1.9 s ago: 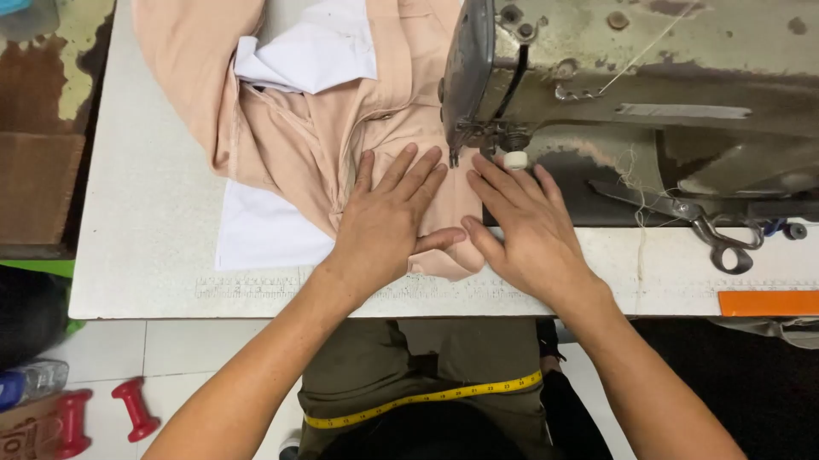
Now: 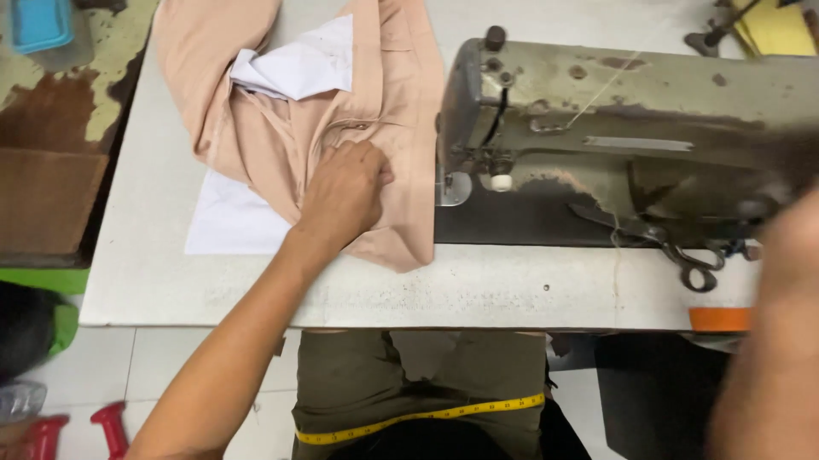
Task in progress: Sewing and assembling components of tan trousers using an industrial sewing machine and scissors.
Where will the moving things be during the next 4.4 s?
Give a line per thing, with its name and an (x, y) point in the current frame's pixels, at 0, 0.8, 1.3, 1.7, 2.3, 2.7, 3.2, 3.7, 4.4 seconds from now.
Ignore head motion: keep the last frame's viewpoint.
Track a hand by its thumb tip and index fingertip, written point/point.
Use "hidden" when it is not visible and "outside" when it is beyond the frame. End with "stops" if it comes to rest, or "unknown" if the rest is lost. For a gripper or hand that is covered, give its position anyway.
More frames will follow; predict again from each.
tan trousers with white pocket linings: (307, 128) (274, 150) (214, 230) (232, 220) (245, 239) (254, 239) stops
left hand: (388, 180)/(379, 174) (348, 203)/(335, 201) (285, 304)/(267, 298) (318, 263)/(275, 231) (282, 297)/(298, 311) (311, 310)/(327, 330) (322, 417)/(313, 420) (331, 307)/(345, 288) (318, 295)/(339, 284)
right hand: (772, 180)/(741, 148) (384, 226)/(392, 212) (468, 251)/(461, 231) (331, 203)/(322, 199) (392, 235)/(377, 233) (391, 238)/(383, 243) (393, 236)/(384, 236) (386, 202)/(379, 208) (327, 289)/(317, 287)

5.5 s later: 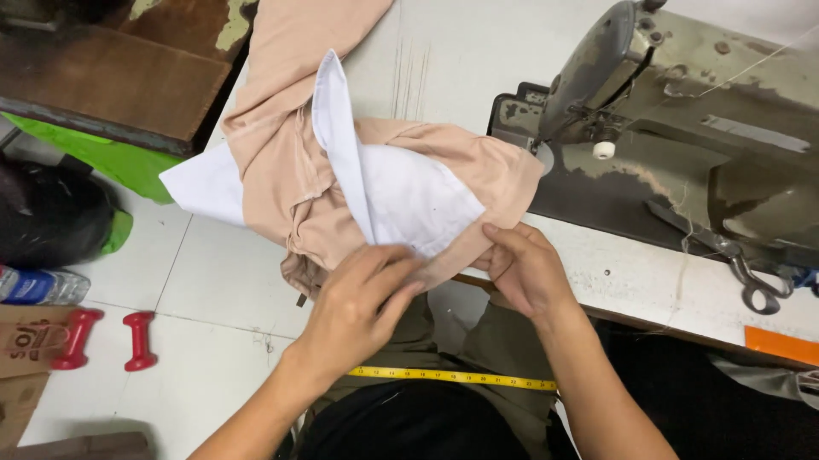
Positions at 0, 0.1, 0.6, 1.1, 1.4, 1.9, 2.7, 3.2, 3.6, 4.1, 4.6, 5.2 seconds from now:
tan trousers with white pocket linings: (358, 172) (357, 172) (359, 164) (359, 166) (351, 166) (341, 52) (373, 144) (380, 140) (380, 140) (384, 138) stops
left hand: (425, 287)/(424, 262) (444, 264)/(442, 237) (436, 223)/(442, 236) (421, 321)/(400, 324) (414, 258)/(431, 215) (31, 130)/(50, 89) (376, 233)/(378, 220) (389, 219)/(394, 208) (394, 224)/(390, 222) (384, 223)/(384, 208) (401, 229)/(401, 227) (368, 215)/(369, 213)
right hand: (487, 226)/(468, 222) (488, 226)/(468, 226) (487, 218)/(468, 223) (482, 230)/(464, 228) (423, 275)/(412, 245) (353, 169)/(301, 100) (418, 228)/(411, 241) (444, 215)/(430, 215) (432, 213)/(430, 199) (434, 215)/(430, 198) (434, 219)/(430, 206) (431, 217)/(428, 205)

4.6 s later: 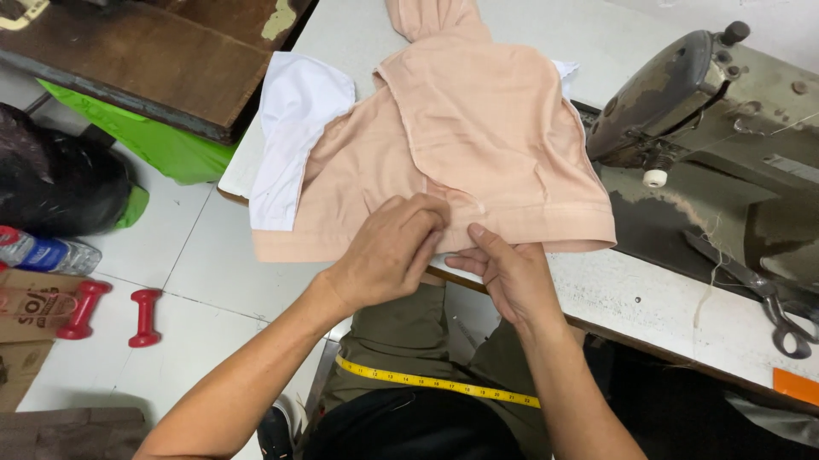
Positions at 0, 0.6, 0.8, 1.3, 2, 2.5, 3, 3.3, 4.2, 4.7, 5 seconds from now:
tan trousers with white pocket linings: (438, 141) (437, 137) (440, 141) (442, 140) (443, 138) (441, 138) (439, 140) (435, 141) (421, 144) (432, 170) (420, 167)
left hand: (443, 233)/(443, 231) (409, 216)/(410, 213) (442, 236)/(444, 226) (451, 232)/(451, 232) (454, 234)/(448, 225) (425, 217)/(433, 228) (467, 277)/(461, 238) (436, 201)/(444, 211) (442, 225)/(462, 202) (402, 295)/(432, 281) (370, 287)/(401, 266)
right hand: (473, 226)/(468, 212) (470, 224)/(466, 210) (471, 223)/(466, 210) (469, 224)/(466, 206) (468, 228)/(464, 207) (441, 243)/(451, 216) (463, 227)/(455, 227) (523, 184)/(510, 181) (521, 205)/(514, 207) (588, 262)/(546, 234) (545, 268)/(518, 235)

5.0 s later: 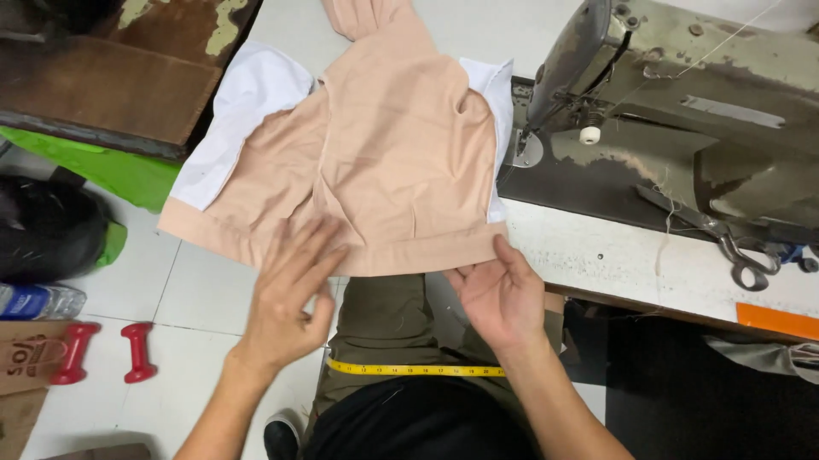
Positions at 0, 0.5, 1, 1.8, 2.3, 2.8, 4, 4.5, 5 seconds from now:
tan trousers with white pocket linings: (365, 153) (373, 142) (359, 147) (362, 153) (361, 153) (367, 139) (375, 151) (376, 167) (380, 176)
left hand: (331, 275)/(357, 251) (417, 229)/(442, 207) (300, 263)/(324, 241) (382, 219)/(375, 215) (361, 218)/(362, 221) (395, 167)/(396, 170) (416, 209)/(426, 227) (246, 178)/(259, 175) (297, 191)/(303, 194)
right hand: (502, 235)/(475, 209) (447, 255)/(433, 218) (441, 209)/(423, 186) (460, 207)/(440, 188) (455, 208)/(439, 189) (434, 227)/(428, 213) (440, 243)/(424, 239) (470, 238)/(463, 211) (489, 247)/(482, 212)

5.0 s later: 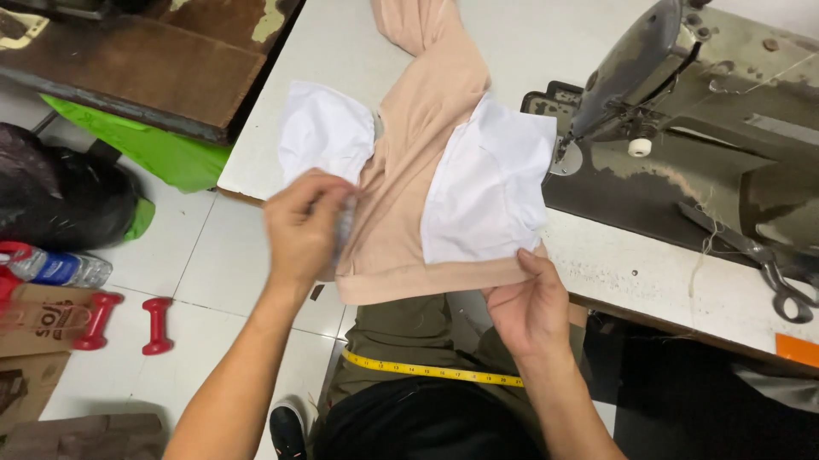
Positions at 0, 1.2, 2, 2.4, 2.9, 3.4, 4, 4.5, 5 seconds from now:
tan trousers with white pocket linings: (422, 172) (441, 186) (457, 181) (451, 182) (430, 194) (429, 197) (442, 193) (442, 193) (449, 188)
left hand: (340, 181)/(347, 184) (299, 234)/(293, 211) (325, 256)/(336, 245) (317, 247)/(319, 235) (332, 271)/(339, 270) (384, 275)/(400, 269) (343, 266)/(350, 266) (383, 273)/(384, 270) (390, 290)/(396, 298)
right hand: (525, 253)/(519, 217) (630, 271)/(641, 207) (608, 251)/(605, 216) (488, 243)/(457, 213) (433, 325)/(431, 294) (428, 257)/(408, 280) (450, 254)/(419, 247) (427, 266)/(418, 271) (425, 275)/(416, 280)

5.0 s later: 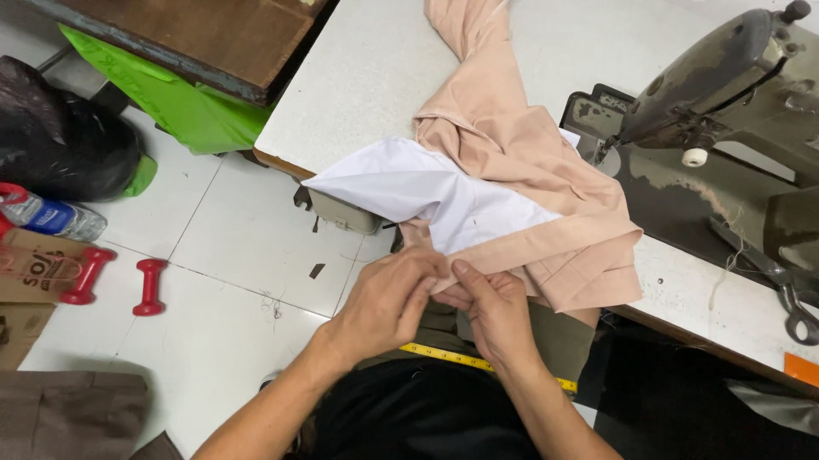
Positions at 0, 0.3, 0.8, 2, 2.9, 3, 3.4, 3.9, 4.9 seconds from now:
tan trousers with white pocket linings: (499, 179) (504, 185) (491, 175) (441, 181) (475, 173) (465, 173) (486, 186) (464, 126) (490, 114)
left hand: (433, 274)/(437, 282) (335, 252)/(328, 265) (385, 237)/(387, 224) (559, 126)/(556, 130) outside (233, 14)/(253, 21) (336, 213)/(375, 177) outside (568, 160)/(563, 117)
right hand: (459, 264)/(448, 268) (489, 260)/(476, 266) (551, 263)/(567, 215) (607, 170)/(621, 160) (552, 293)/(544, 301) (534, 285)/(522, 278) (627, 279)/(588, 251) (538, 309)/(508, 329) (558, 232)/(560, 192)

